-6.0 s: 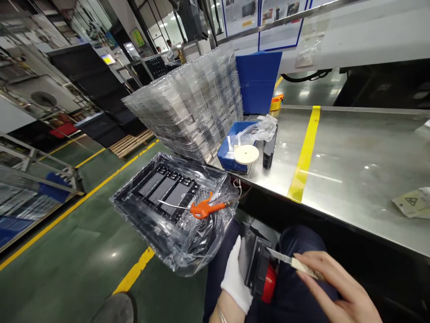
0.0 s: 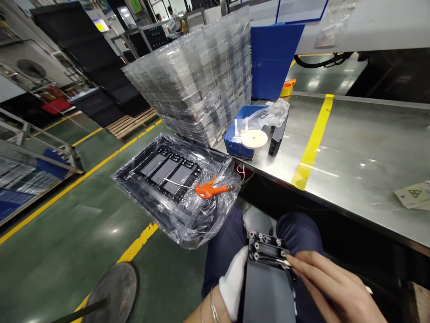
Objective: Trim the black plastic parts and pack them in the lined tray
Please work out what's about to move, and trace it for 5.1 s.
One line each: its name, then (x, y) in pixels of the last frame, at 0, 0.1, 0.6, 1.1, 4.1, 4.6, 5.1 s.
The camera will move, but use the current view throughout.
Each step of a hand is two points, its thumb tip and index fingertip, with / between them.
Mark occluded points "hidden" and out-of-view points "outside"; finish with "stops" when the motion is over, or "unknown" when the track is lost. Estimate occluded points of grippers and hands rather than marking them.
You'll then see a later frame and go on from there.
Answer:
metal trimming knife: (290, 265) (288, 260) (290, 260) (290, 265) (270, 236) (271, 234) (280, 236)
black plastic housing part: hidden (268, 281) (268, 281) (268, 281) hidden hidden (257, 254)
right hand: (307, 276)/(287, 262) (306, 275)/(287, 259) (310, 276)/(290, 259) (313, 282)/(290, 264) (290, 255)/(275, 238) (291, 247)/(275, 234) (299, 248)/(284, 233)

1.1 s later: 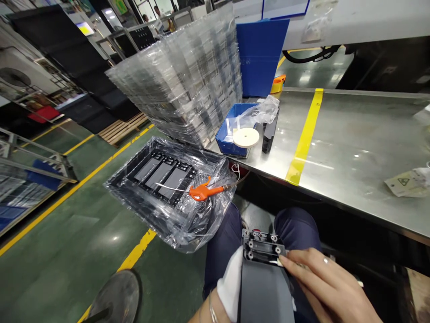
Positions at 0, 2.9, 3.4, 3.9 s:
metal trimming knife: (284, 264) (263, 236) (263, 234) (272, 235)
black plastic housing part: (265, 281) hidden hidden (252, 254)
right hand: (307, 280)/(284, 263) (282, 254)/(268, 238) (282, 246)/(267, 234) (291, 247)/(276, 232)

